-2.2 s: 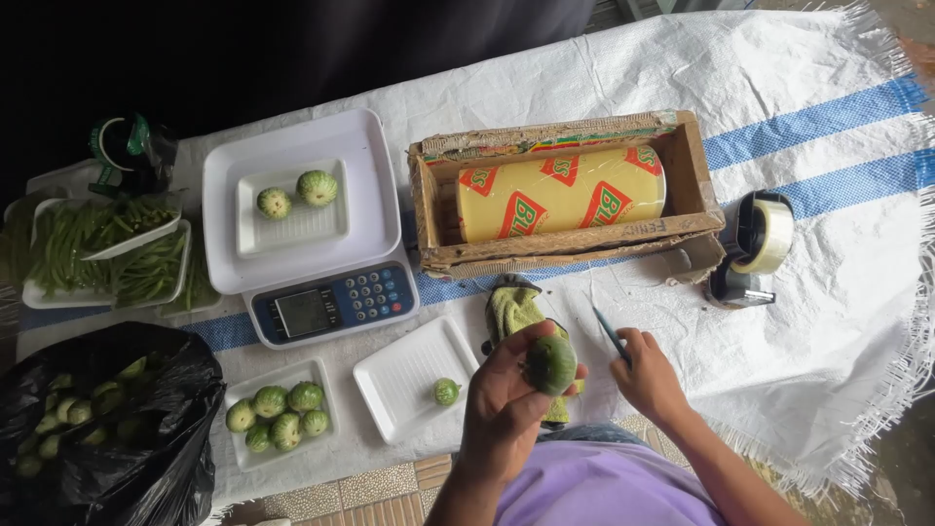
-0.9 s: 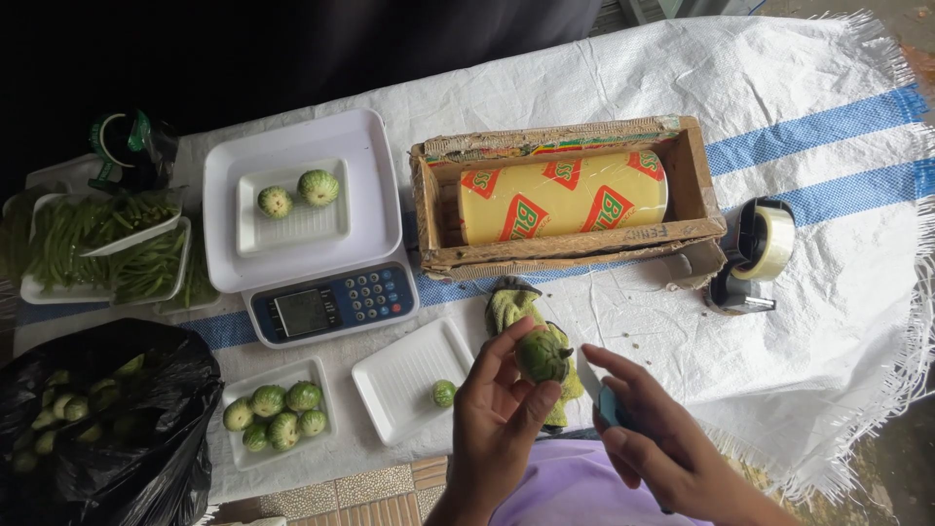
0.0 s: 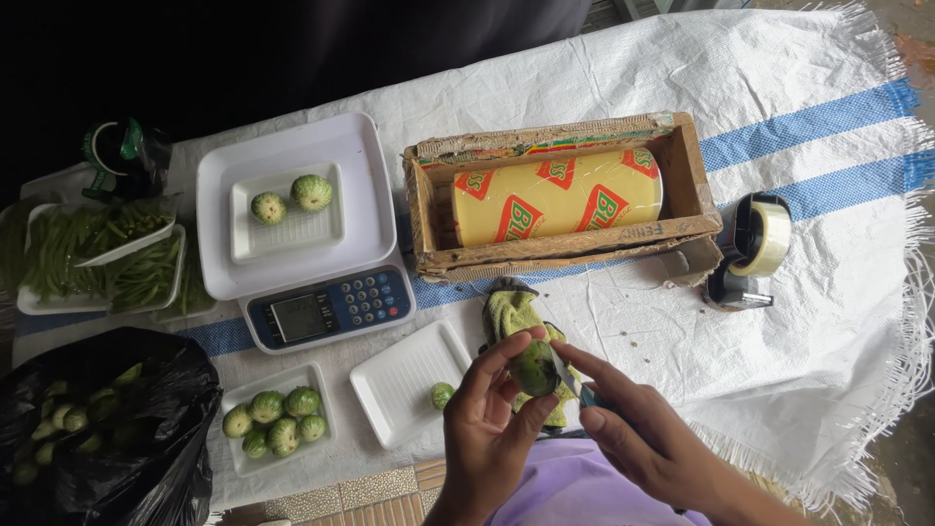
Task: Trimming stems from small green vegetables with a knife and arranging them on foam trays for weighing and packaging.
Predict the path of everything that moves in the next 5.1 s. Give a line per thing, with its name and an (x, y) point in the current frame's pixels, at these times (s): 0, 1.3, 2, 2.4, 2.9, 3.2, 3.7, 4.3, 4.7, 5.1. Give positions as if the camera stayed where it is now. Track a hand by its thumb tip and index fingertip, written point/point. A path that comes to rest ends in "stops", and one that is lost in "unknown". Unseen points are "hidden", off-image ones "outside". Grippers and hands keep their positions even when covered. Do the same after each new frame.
round green eggplant: (535, 367) (531, 365) (527, 371) (513, 369) (535, 382) (528, 382) (536, 387) (540, 389) (540, 381) (529, 360)
blue utility knife: (583, 392) (575, 381) (570, 377) (561, 392) (579, 377) (582, 416) (576, 403) (581, 404) (596, 343) (599, 316)
left hand: (553, 400)/(526, 340) (529, 380)/(537, 328) (513, 369)/(545, 332) (503, 372)/(527, 348) (504, 368)/(551, 363) (499, 363)/(553, 364) (509, 362)/(562, 376) (509, 351)/(559, 390) (506, 355)/(567, 368) (539, 401)/(527, 326)
right hand: (587, 415)/(551, 345) (565, 404)/(547, 345) (558, 395)/(542, 353) (550, 412)/(527, 340) (581, 394)/(547, 337) (572, 439)/(546, 352) (562, 429)/(555, 361) (563, 432)/(545, 360) (598, 358)/(566, 318) (591, 329)/(595, 287)

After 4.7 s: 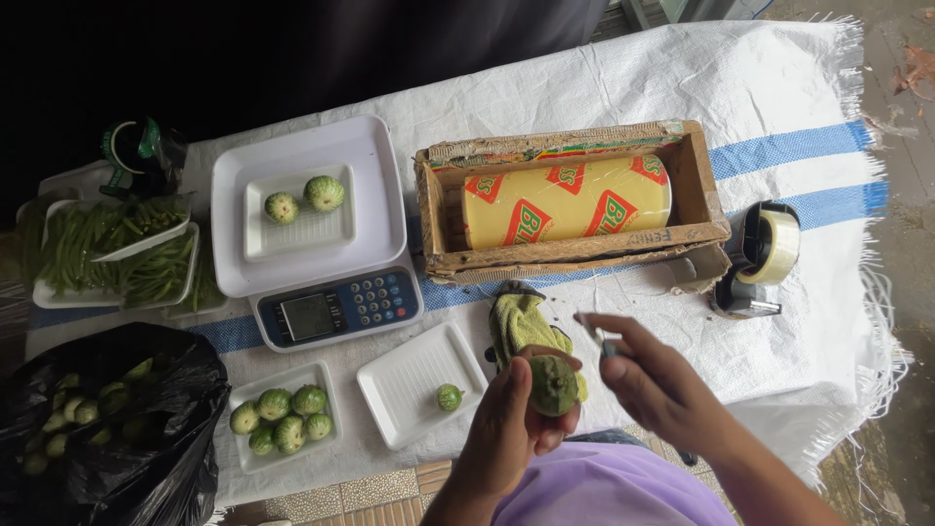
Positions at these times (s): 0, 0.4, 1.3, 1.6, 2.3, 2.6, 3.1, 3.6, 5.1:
round green eggplant: (551, 384) (541, 362) (424, 354) (343, 367) (290, 231) (305, 227) stops
round green eggplant: (450, 396) (450, 396) (450, 396) (450, 396) (450, 396) (450, 396) (450, 396) (449, 395) (525, 339)
blue utility knife: (606, 348) (606, 322) (619, 353) stops
green cleaning cloth: (526, 324) (526, 324) (526, 324) (526, 324) (526, 324) (526, 324) (526, 324) (526, 324) (544, 375)
left hand: (517, 357)/(577, 372) (551, 403)/(538, 329) (427, 374)/(397, 330) (347, 390)/(317, 347) (307, 245)/(274, 223) (326, 239)/(291, 219) (300, 278)/(286, 270) (452, 407)/(449, 388) (531, 356)/(506, 324)
right hand: (609, 363)/(577, 322) (599, 335)/(603, 293) (462, 349)/(442, 331) (376, 381)/(380, 363) (375, 364)/(379, 366) (386, 361)/(391, 363) (438, 355)/(438, 359) (585, 337)/(602, 301) (550, 335)/(549, 337)

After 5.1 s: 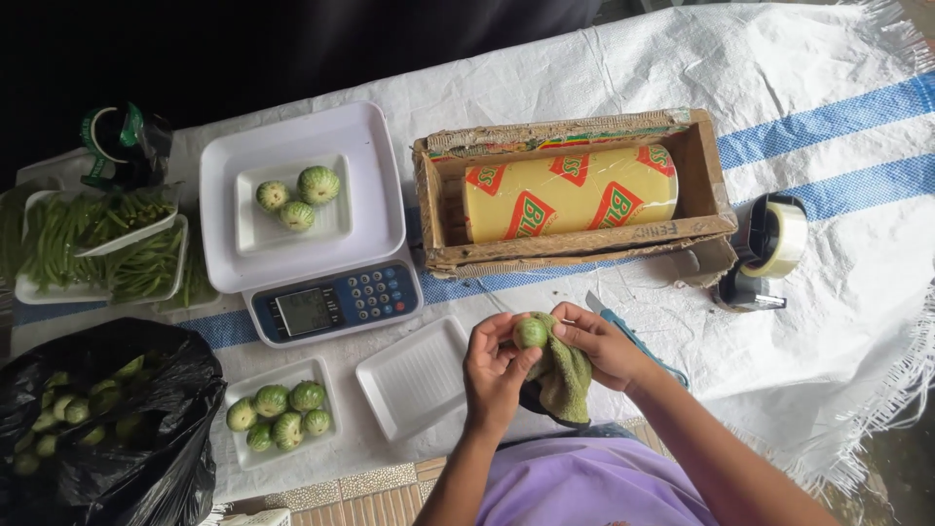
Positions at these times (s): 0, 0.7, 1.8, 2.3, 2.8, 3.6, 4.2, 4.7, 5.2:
round green eggplant: (530, 333) (541, 336) (548, 366) (549, 369) (543, 386) (550, 393) (542, 379) (545, 384) (531, 368)
blue utility knife: (631, 338) (621, 328) (613, 417) (610, 413) (606, 418) (608, 430) (601, 425) (601, 431) (593, 410)
green cleaning cloth: (560, 377) (557, 356) stops
left hand: (537, 350)/(512, 318) (529, 352)/(525, 314) (569, 399)/(538, 356) (568, 400)/(543, 360) (540, 404)/(565, 358) (589, 417)/(544, 361) (559, 404)/(546, 398) (559, 419)/(534, 381) (541, 409)/(507, 361)
right hand: (556, 328)/(554, 330) (627, 349)/(629, 318) (601, 425)/(568, 352) (599, 420)/(572, 359) (597, 431)/(572, 369) (608, 436)/(573, 363) (604, 429)/(576, 367) (601, 441)/(575, 372) (613, 396)/(587, 325)

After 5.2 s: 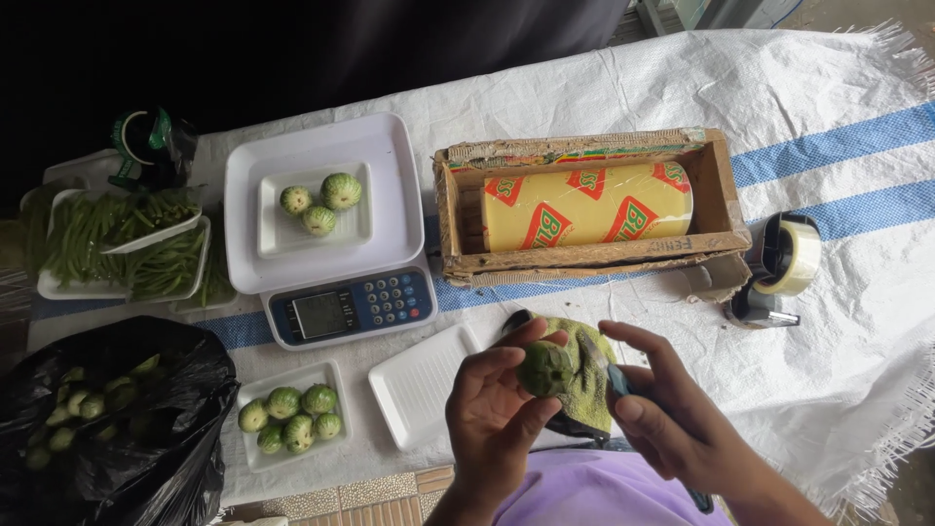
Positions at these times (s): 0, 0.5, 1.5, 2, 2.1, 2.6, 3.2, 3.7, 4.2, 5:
round green eggplant: (544, 368) (479, 327) (302, 224) (294, 227) (292, 235) stops
blue utility knife: (621, 386) (584, 365) (292, 395) (292, 395) (292, 395) hidden hidden hidden hidden hidden
black plastic bag of eggplants: (117, 424) (117, 424) (117, 424) (117, 424) (117, 424) (117, 424) (85, 454) (147, 423) stops
small round green eggplant: hidden hidden hidden hidden hidden hidden hidden (50, 450) (62, 445) (86, 411)
left hand: (554, 408)/(521, 360) (459, 346)/(463, 305) (313, 233)/(285, 213) (309, 238)/(274, 215) (299, 248)/(265, 228) (77, 482)/(110, 472) (86, 445)/(70, 427) (24, 460)/(38, 444) (115, 427)/(109, 427) (88, 443)/(58, 431)
right hand: (624, 398)/(598, 329) (623, 345)/(631, 305) (602, 334)/(612, 298) (526, 325)/(529, 291) (491, 325)/(499, 309) (168, 403)/(137, 391) (174, 492)/(161, 496) (30, 453)/(39, 434) (45, 438)/(39, 415) (93, 425)/(66, 396)

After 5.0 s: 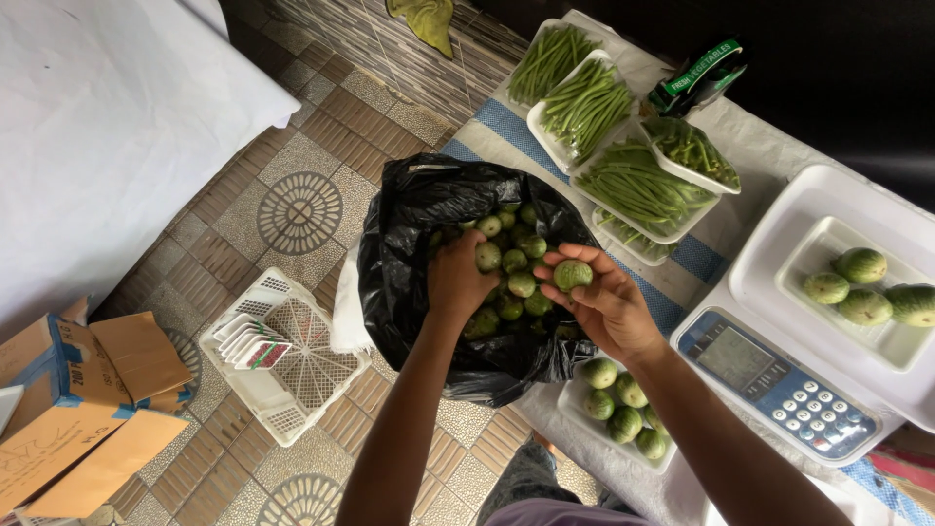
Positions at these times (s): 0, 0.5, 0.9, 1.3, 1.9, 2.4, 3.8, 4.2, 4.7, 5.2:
small round green eggplant: (573, 275) (578, 271) hidden hidden hidden hidden outside outside stops
round green eggplant: (486, 256) (532, 284) (555, 288) (602, 289) (629, 289) (656, 307) outside outside stops
round green eggplant: hidden hidden hidden hidden hidden (537, 276) outside outside outside outside
left hand: (495, 272)/(482, 240) (524, 306)/(532, 249) (561, 314)/(548, 260) (463, 249)/(469, 233) (469, 232)/(466, 214) (539, 296)/(522, 259) outside outside outside outside
right hand: (573, 292)/(563, 246) (578, 284)/(571, 248) (590, 290)/(559, 251) (611, 295)/(597, 275) (632, 296)/(618, 274) (654, 314)/(632, 284) outside outside outside outside

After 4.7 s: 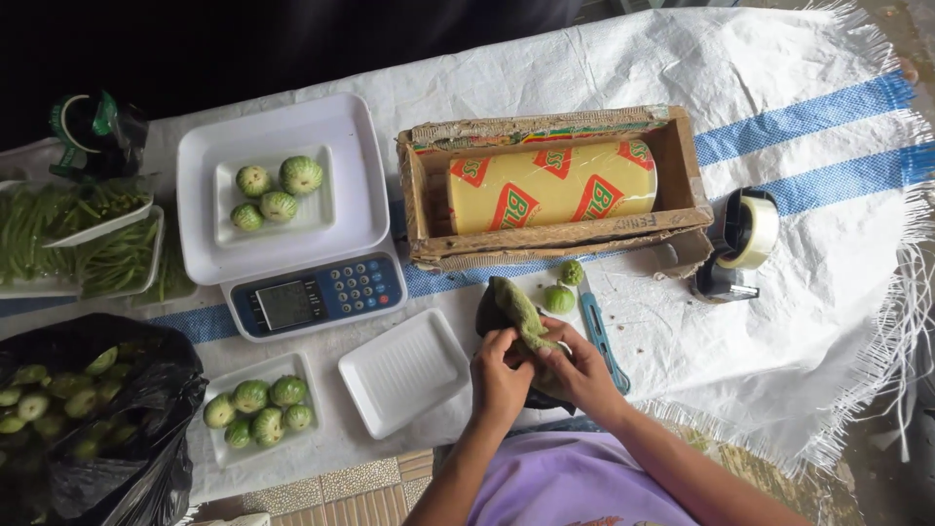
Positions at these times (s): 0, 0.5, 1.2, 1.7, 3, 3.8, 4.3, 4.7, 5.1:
blue utility knife: (599, 333) (599, 333) (599, 333) (608, 323) (641, 367) (641, 382) (642, 362) (625, 346) (632, 321)
green cleaning cloth: (523, 324) (539, 368) (555, 375) stops
round green eggplant: (516, 351) (535, 342) (526, 325) (544, 328) (548, 339) (540, 365) (539, 366) (552, 362) (538, 354)
left hand: (527, 360)/(522, 335) (543, 355)/(531, 334) (539, 346)/(517, 313) (525, 342)/(538, 304) (557, 366)/(546, 320) (531, 354)/(556, 330) (540, 361)/(564, 350) (554, 373)/(573, 340) (550, 385)/(545, 327)
right hand: (536, 350)/(533, 352) (542, 314)/(538, 320) (526, 359)/(524, 357) (604, 349)/(617, 315) (592, 391)/(566, 330) (583, 406)/(554, 340) (581, 400)/(553, 341) (598, 374)/(564, 345) (626, 327)/(627, 289)

